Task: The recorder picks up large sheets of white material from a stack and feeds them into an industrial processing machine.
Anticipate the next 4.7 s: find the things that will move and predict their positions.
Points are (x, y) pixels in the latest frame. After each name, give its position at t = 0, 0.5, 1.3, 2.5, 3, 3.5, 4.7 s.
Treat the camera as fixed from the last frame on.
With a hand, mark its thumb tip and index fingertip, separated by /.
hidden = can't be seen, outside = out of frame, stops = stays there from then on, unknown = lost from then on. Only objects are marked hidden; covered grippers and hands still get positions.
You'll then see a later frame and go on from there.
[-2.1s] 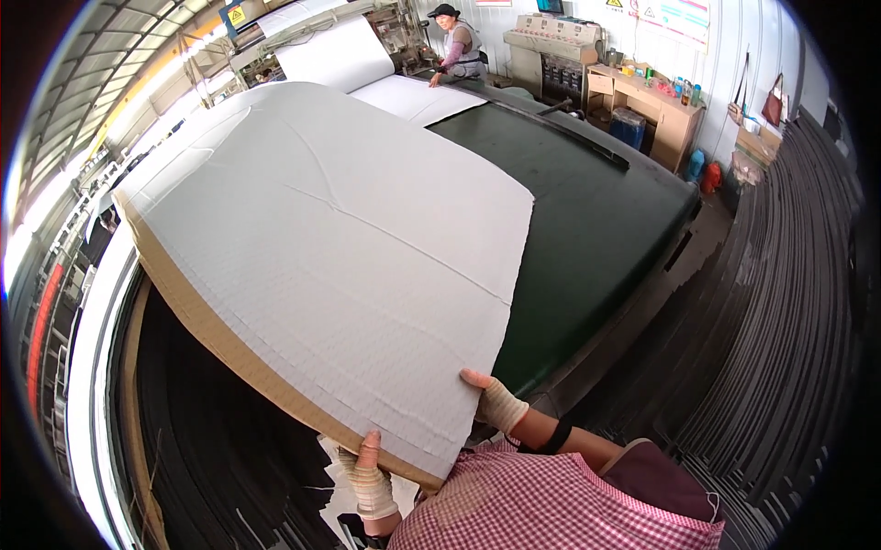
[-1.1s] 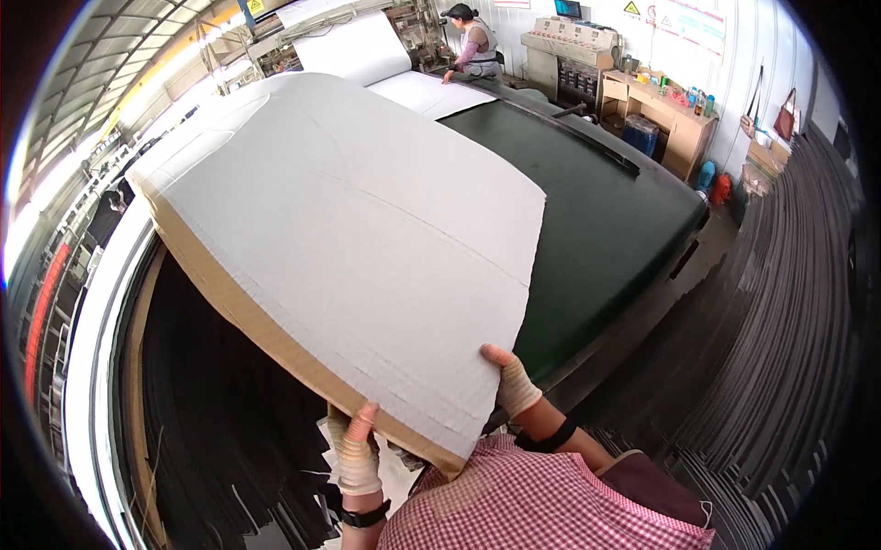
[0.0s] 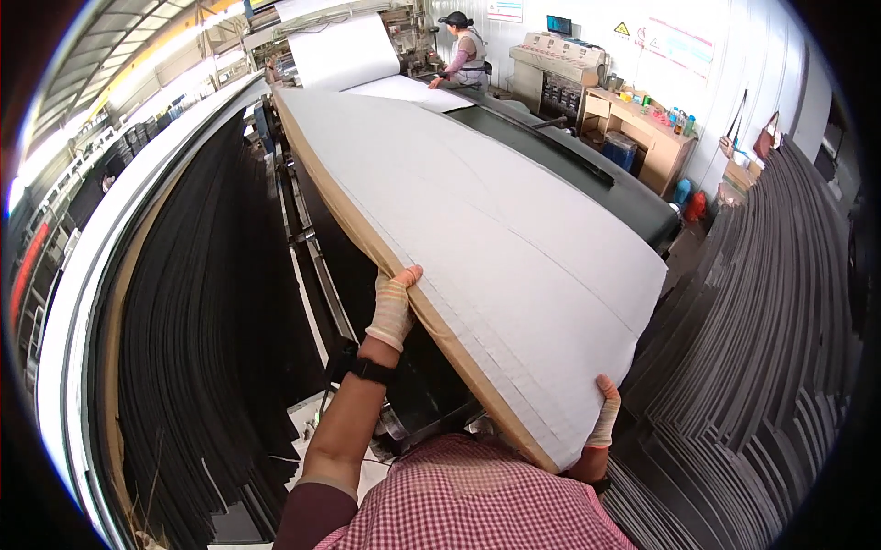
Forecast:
large white sheet with brown edge: (489, 234) (485, 220) (421, 249) (382, 240) (401, 229) (397, 247) (457, 225)
left hand: (418, 266)/(408, 254) (431, 322)/(428, 323) (310, 364)/(323, 351) (284, 380)/(297, 378) (302, 394)/(315, 391) (270, 397)/(286, 398) (332, 337)/(338, 335)
right hand: (605, 378)/(587, 364) (582, 374)/(571, 365) (559, 345)/(531, 340) (535, 366)/(524, 339) (501, 339)/(501, 330) (482, 373)/(478, 360) (602, 336)/(588, 327)

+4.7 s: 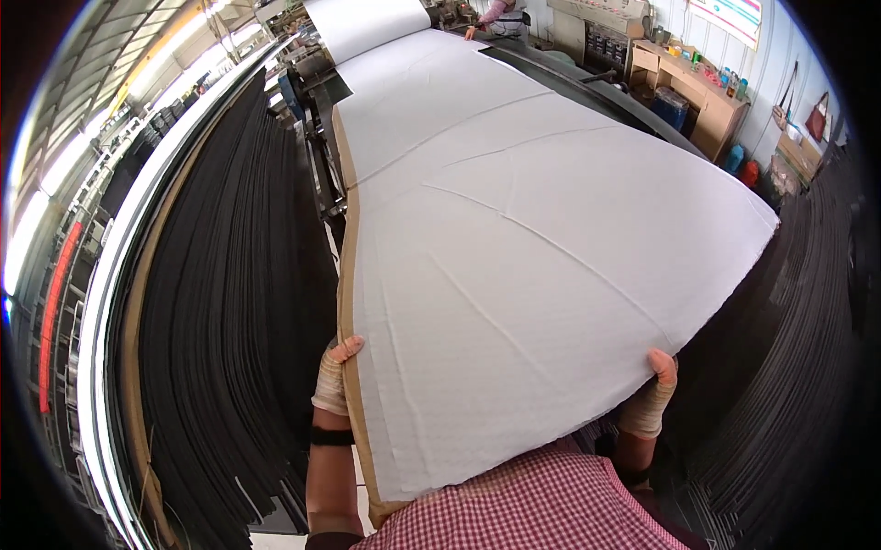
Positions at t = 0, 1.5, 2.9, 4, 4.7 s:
large white sheet with brown edge: (502, 220) (544, 189) (509, 166) (555, 179) (555, 179)
large wrinkled white sheet: (121, 227) (121, 227) (121, 227) (82, 390) (73, 373)
left hand: (359, 339)/(367, 331) (480, 289)/(480, 282) (405, 387)/(398, 379) outside outside/(325, 547)
right hand: (661, 353)/(647, 336) (628, 359)/(614, 332) (580, 322)/(606, 314) (115, 495)/(107, 492) (87, 396)/(80, 400)

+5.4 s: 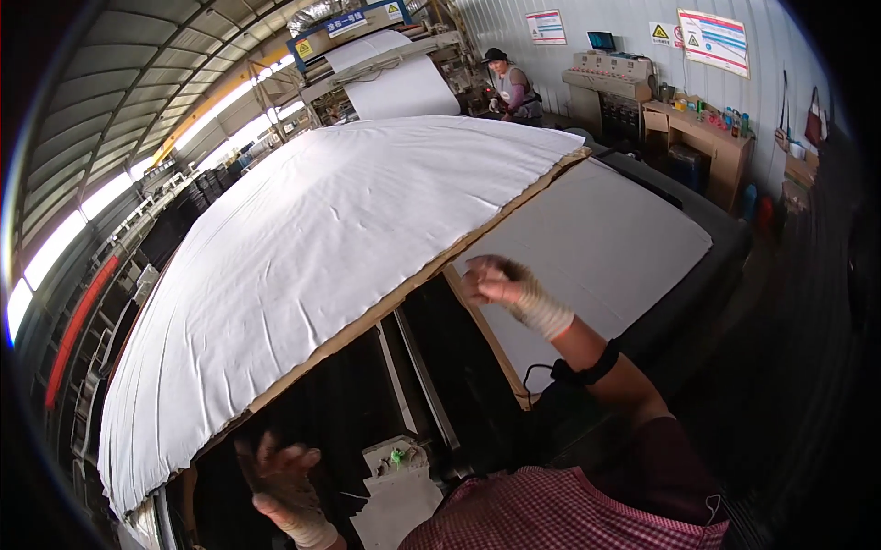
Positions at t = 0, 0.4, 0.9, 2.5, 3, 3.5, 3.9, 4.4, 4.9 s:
large wrinkled white sheet: (310, 227) (319, 236) (299, 257) (277, 276) (298, 255) (300, 248) (300, 250) (314, 243) (318, 239)
left hand: (261, 492)/(246, 433) (171, 435)/(192, 405) (208, 431)/(243, 416) (162, 494)/(156, 496) (172, 489)/(149, 482) (179, 492)/(149, 483) stops
right hand: (487, 279)/(472, 262) (409, 308)/(375, 327) (382, 262)/(365, 279) (363, 320)/(348, 336) (364, 323)/(351, 336) (356, 332)/(348, 338) (355, 330)/(346, 340) stops

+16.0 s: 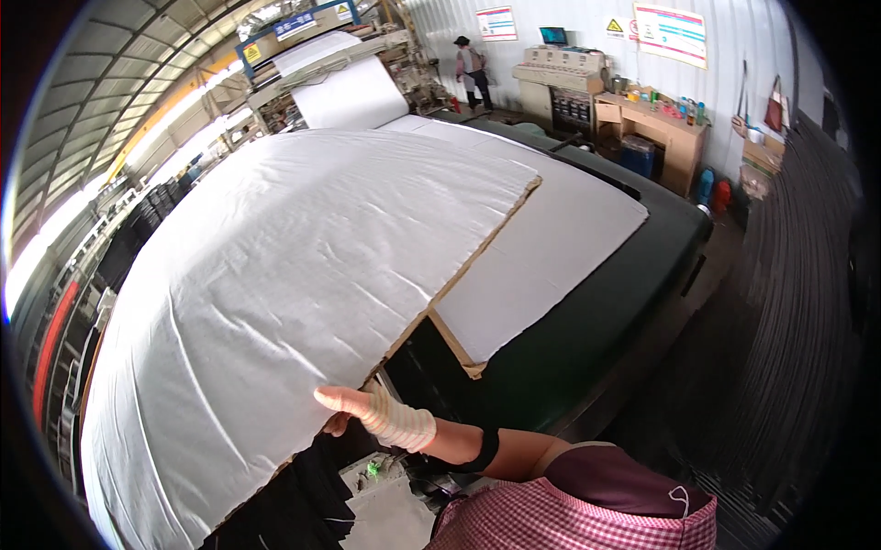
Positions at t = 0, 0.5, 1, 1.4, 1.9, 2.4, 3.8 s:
large wrinkled white sheet: (268, 275) (243, 291) (239, 292) (241, 292) (244, 292) (237, 302) (228, 328)
right hand: (323, 391)/(311, 399) (332, 386)/(324, 406) (334, 385)/(324, 403) (335, 386)/(323, 398) (335, 386)/(324, 406) (336, 386)/(329, 404) (347, 382)/(334, 400)

